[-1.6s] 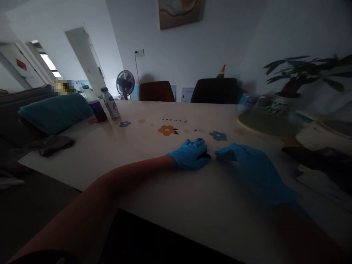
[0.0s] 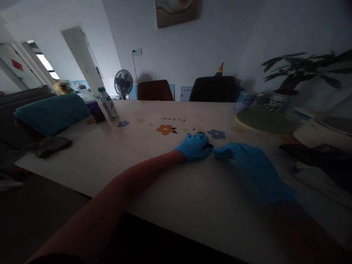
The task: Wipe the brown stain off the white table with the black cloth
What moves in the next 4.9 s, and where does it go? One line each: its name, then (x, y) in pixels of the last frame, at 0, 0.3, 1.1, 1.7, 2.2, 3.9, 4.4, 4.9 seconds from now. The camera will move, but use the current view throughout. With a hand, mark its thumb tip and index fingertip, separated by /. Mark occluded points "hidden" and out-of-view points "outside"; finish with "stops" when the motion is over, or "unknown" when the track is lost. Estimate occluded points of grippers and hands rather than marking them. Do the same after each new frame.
black cloth: (207, 145) (208, 145) (208, 146) (205, 155) (204, 160) (217, 159) (219, 153) (207, 173)
left hand: (209, 148)/(207, 146) (209, 148)/(207, 146) (209, 148)/(207, 146) (208, 159)/(204, 158) (207, 163)/(203, 162) (221, 166)/(221, 156) (223, 160)/(223, 152) (211, 182)/(210, 172)

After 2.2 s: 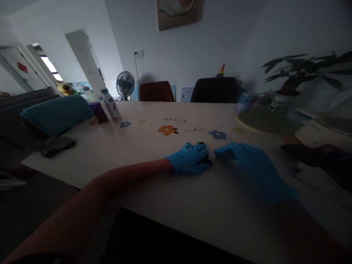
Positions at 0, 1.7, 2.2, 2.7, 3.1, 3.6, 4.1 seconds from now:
black cloth: (205, 160) (218, 160) (220, 154) (208, 173) (152, 139) (113, 133) (167, 162)
left hand: (209, 163)/(204, 162) (222, 166)/(222, 157) (224, 161)/(224, 153) (212, 182)/(211, 172) (154, 141)/(155, 136) (116, 134)/(114, 137) (170, 166)/(168, 162)
right hand: (228, 155)/(217, 153) (228, 155)/(219, 155) (229, 155)/(221, 152) (231, 154)/(221, 152) (234, 148)/(220, 154) (233, 151)/(221, 152) (233, 154)/(220, 152)

